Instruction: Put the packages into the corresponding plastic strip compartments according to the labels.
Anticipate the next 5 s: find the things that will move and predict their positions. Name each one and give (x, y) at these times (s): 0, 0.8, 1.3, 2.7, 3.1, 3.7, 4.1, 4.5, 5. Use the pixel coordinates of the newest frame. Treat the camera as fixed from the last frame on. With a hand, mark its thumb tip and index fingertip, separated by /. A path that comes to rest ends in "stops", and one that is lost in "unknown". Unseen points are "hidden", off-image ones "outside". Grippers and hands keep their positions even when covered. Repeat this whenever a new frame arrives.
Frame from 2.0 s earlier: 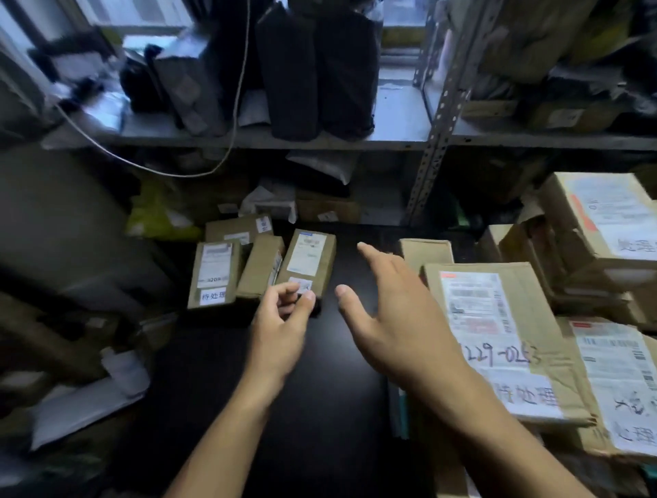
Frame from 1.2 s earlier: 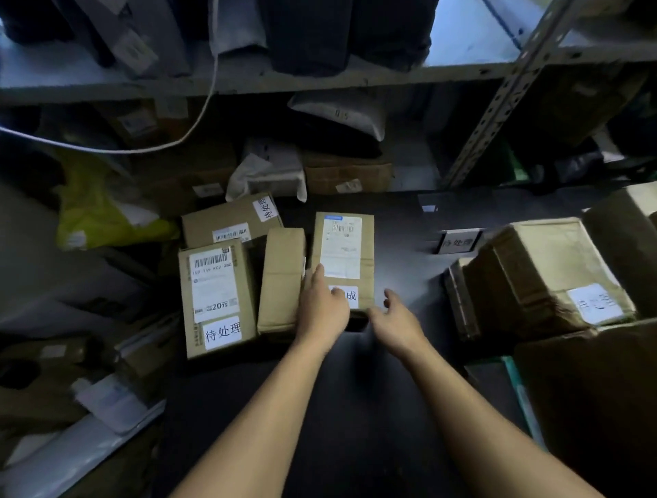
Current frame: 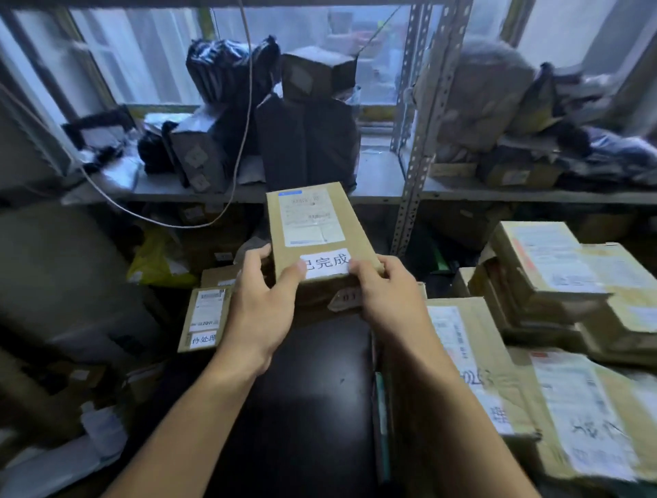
cardboard box with blue-marked label and 已完成 sticker: (318, 244) (590, 292) outside outside stops
left hand: (304, 257)/(287, 243) (637, 340)/(605, 306) outside outside (631, 302)/(609, 263) (240, 373)/(234, 354) (226, 357)/(215, 341) (245, 316)/(231, 299) (260, 321)/(247, 300)
right hand: (354, 259)/(355, 257) outside outside outside outside (284, 364)/(288, 318) (262, 346)/(271, 323) (251, 299)/(268, 287) (277, 315)/(288, 306)

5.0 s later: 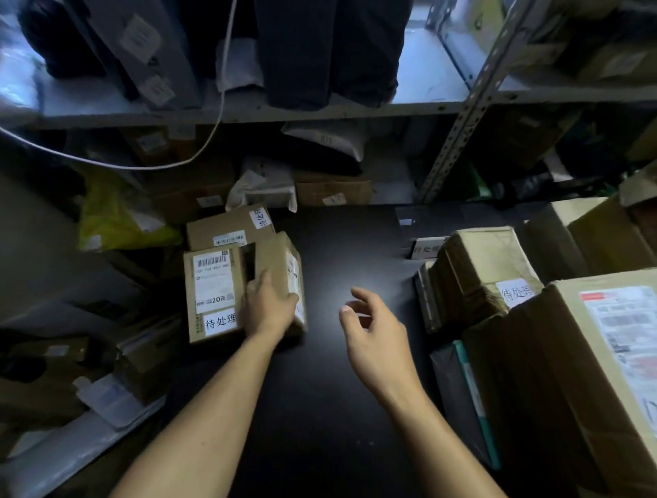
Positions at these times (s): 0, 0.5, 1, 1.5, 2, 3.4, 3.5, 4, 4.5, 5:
taped cardboard box with red-logo label and 待处理 sticker: (280, 277) (339, 282) (551, 337) (638, 349) outside outside outside outside stops
left hand: (291, 294)/(267, 267) (337, 349)/(320, 306) outside/(625, 409) outside outside outside outside (528, 372)/(437, 243) (171, 313)/(156, 290) (201, 319)/(194, 306)
right hand: (344, 304)/(349, 284) (424, 355)/(417, 314) outside outside outside outside outside (655, 446)/(636, 268) (241, 319)/(255, 282) (232, 319)/(239, 308)

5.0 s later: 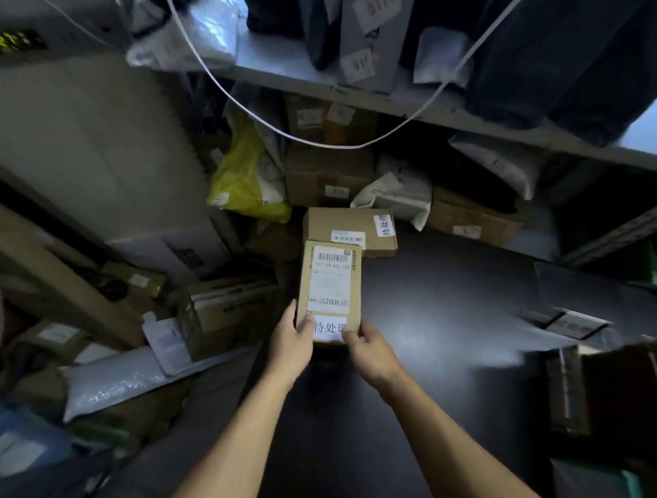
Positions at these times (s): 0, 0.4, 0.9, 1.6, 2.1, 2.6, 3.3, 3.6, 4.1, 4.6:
small cardboard box with 20元 label and 待处理 sticker: (331, 292) (385, 294) outside outside outside outside outside stops
left hand: (310, 315)/(302, 298) (360, 337)/(345, 311) (610, 290)/(611, 274) outside outside outside outside (548, 298)/(515, 267) (316, 234)/(302, 223) (312, 239)/(308, 241)
right hand: (346, 331)/(349, 318) (414, 349)/(417, 338) outside outside outside outside outside outside (412, 251)/(418, 235) (390, 251)/(391, 253)

